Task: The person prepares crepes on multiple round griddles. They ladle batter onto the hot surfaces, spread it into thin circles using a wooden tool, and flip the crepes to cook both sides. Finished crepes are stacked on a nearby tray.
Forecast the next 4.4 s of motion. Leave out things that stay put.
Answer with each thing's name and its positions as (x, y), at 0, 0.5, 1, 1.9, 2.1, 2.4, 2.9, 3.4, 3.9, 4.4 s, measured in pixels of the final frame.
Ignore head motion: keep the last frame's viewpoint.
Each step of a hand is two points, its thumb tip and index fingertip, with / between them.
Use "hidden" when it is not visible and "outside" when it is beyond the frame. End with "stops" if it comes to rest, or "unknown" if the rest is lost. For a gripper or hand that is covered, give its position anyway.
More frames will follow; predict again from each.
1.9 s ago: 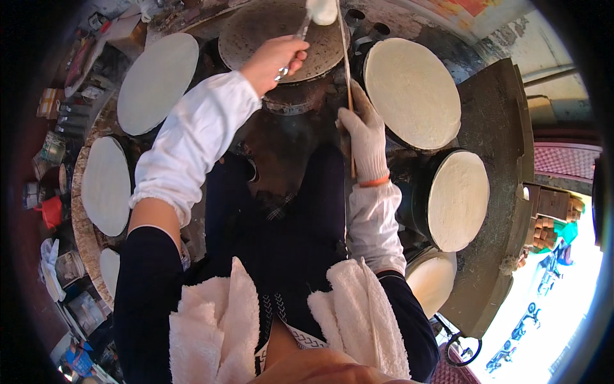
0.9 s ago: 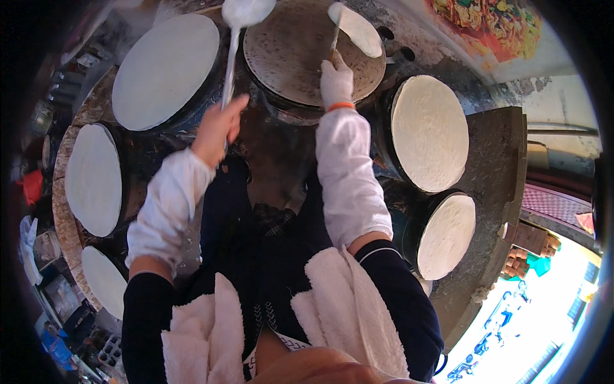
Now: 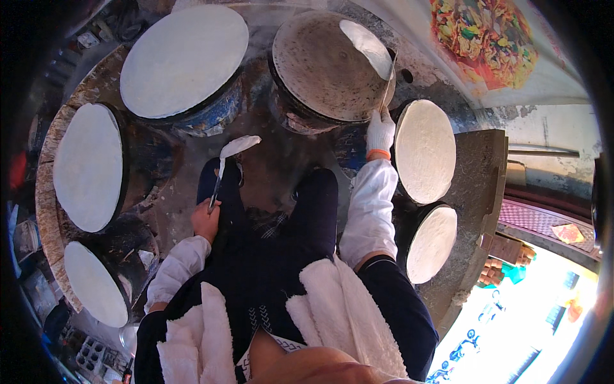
metal ladle: (222, 167) (223, 168) (223, 169) (223, 172) (224, 169) (220, 170) (212, 168) (210, 167) (212, 161) (231, 154)
long wooden spreader: (387, 88) (350, 58) (332, 56) (317, 61) (358, 83) (330, 98) (316, 112) (293, 105) (306, 124) (342, 136)
left hand: (216, 205)/(216, 204) (217, 205)/(219, 204) (218, 206)/(219, 206) (221, 207)/(220, 206) (220, 205)/(220, 205) (219, 206)/(219, 206) (213, 206)/(214, 206) (211, 205)/(213, 205) (213, 203)/(214, 202) (225, 196)/(225, 195)
right hand: (375, 110)/(379, 104) (350, 82)/(356, 73) (343, 85)/(344, 69) (344, 91)/(340, 75) (366, 111)/(369, 97) (352, 135)/(347, 126) (289, 144)/(294, 135) (283, 128)/(278, 125) (300, 155)/(298, 147) (339, 171)/(351, 156)

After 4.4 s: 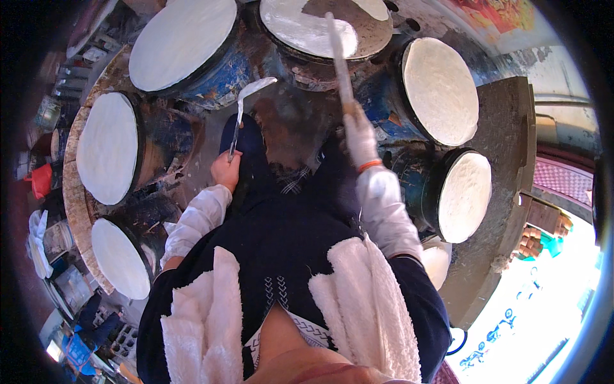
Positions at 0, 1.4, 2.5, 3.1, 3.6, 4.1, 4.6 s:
metal ladle: (240, 113) (243, 117) (217, 81) (228, 46) (277, 17) (259, 30) (338, 20)
long wooden spreader: (343, 77) (359, 34) (340, 27) (342, 31) (353, 55) (326, 32) (384, 75)
left hand: (237, 153)/(239, 153) (240, 153)/(241, 154) (207, 122)/(223, 125) (222, 70)/(234, 65) (282, 22)/(281, 31) (251, 34)/(265, 34) (340, 31)/(341, 37)
right hand: (348, 112)/(357, 95) (353, 52)/(360, 44) (339, 57)/(347, 45) (343, 50)/(349, 42) (351, 86)/(356, 74) (321, 45)/(329, 34) (378, 106)/(388, 94)

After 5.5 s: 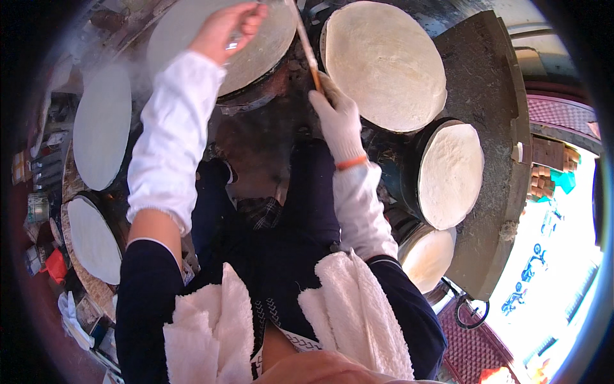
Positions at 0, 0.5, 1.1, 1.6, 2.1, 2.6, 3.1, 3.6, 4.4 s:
metal ladle: (251, 14) (197, 78) (235, 154) (275, 174) (195, 243) (202, 337) (245, 337) (248, 327) (224, 373)
long wooden spreader: (309, 53) (325, 19) (505, 278) (401, 297) (330, 301) (133, 265) (200, 333) (211, 333) (220, 378)
thin round crepe: (385, 66) (390, 67) (495, 204) (418, 255) (426, 268) stops
left hand: (252, 5)/(266, 11) (188, 97)/(209, 89) (214, 185)/(237, 167) (249, 208)/(264, 186) (197, 257)/(212, 242) (214, 336)/(210, 326) (253, 336)/(256, 332) (254, 329)/(258, 325) (229, 366)/(225, 362)
right hand: (315, 94)/(327, 76) (327, 50)/(344, 53) (487, 261)/(483, 263) (393, 280)/(387, 277) (450, 217)/(448, 212) (174, 266)/(148, 250) (200, 324)/(194, 323) (206, 331)/(210, 327) (226, 377)/(218, 375)

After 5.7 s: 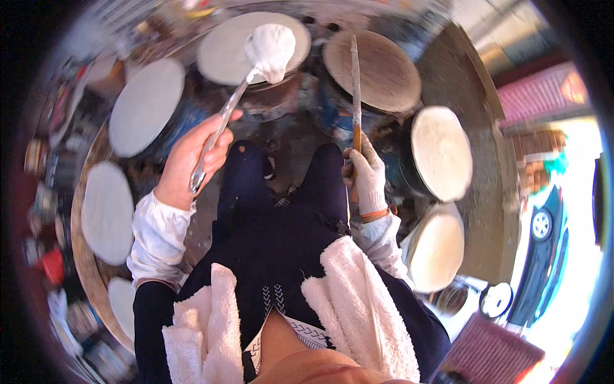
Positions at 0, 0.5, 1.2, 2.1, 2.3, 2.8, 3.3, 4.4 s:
metal ladle: (237, 96) (387, 68) (339, 23) (265, 136) (262, 135) (257, 134) (251, 135) (245, 137)
long wooden spreader: (356, 106) (400, 97) (398, 82) (384, 66) (408, 82) (391, 76) (379, 67) (386, 95)
left hand: (217, 118)/(238, 114) (387, 77)/(384, 79) (348, 29)/(341, 34) (255, 172)/(256, 171) (255, 171)/(256, 169) (254, 169)/(255, 167) (250, 172)/(250, 172) (247, 173)/(247, 174)
right hand: (353, 152)/(358, 133) (393, 117)/(397, 109) (381, 94)/(387, 89) (378, 86)/(382, 81) (398, 101)/(403, 98) (388, 87)/(393, 82) (389, 93)/(391, 88) (392, 110)/(392, 106)

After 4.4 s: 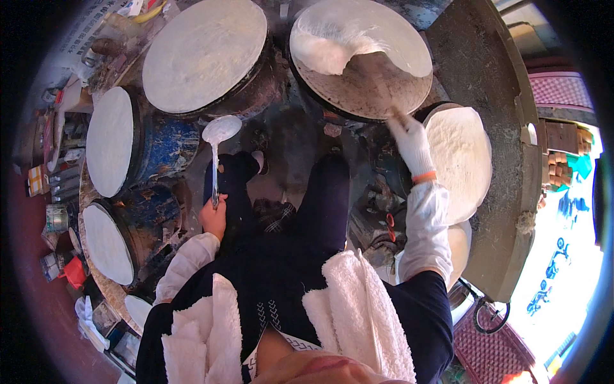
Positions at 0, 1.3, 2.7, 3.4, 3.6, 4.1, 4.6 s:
metal ladle: (215, 156) (214, 150) (250, 140) (288, 144) (292, 145) (283, 129) (320, 55)
long wooden spreader: (386, 94) (312, 81) (373, 139) (430, 87) (401, 83) (385, 94) (390, 107)
left hand: (222, 199)/(224, 198) (221, 195)/(224, 191) (244, 185)/(245, 183) (267, 208)/(273, 206) (264, 197)/(279, 187) (266, 161)/(281, 150) (316, 69)/(323, 70)
right hand: (392, 119)/(394, 109) (298, 103)/(298, 100) (375, 177)/(379, 160) (421, 105)/(423, 101) (391, 94)/(391, 94) (371, 123)/(380, 111) (392, 141)/(398, 126)

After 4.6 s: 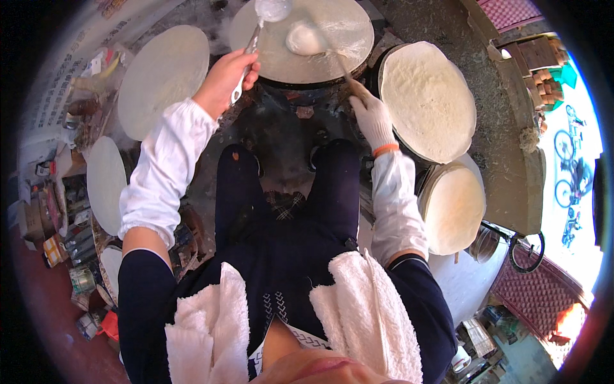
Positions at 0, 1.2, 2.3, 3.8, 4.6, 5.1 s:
metal ladle: (253, 42) (186, 191) (198, 310) (334, 145) (318, 154) (327, 151)
long wooden spreader: (341, 65) (267, 88) (147, 283) (449, 261) (425, 132) (526, 139)
thin round crepe: (110, 272) (110, 272) (121, 290) (455, 216) (466, 223) (466, 223)
thin round crepe: (428, 102) (428, 102) (428, 102) (428, 102) (448, 127) (485, 137)
left hand: (254, 55)/(262, 54) (186, 206)/(202, 194) (207, 318)/(207, 306) (303, 169)/(322, 160) (301, 167)/(317, 166) (307, 165)/(324, 164)
right hand: (354, 96)/(357, 80) (295, 128)/(293, 105) (138, 254)/(135, 254) (441, 251)/(436, 251) (411, 145)/(431, 138) (503, 152)/(500, 152)

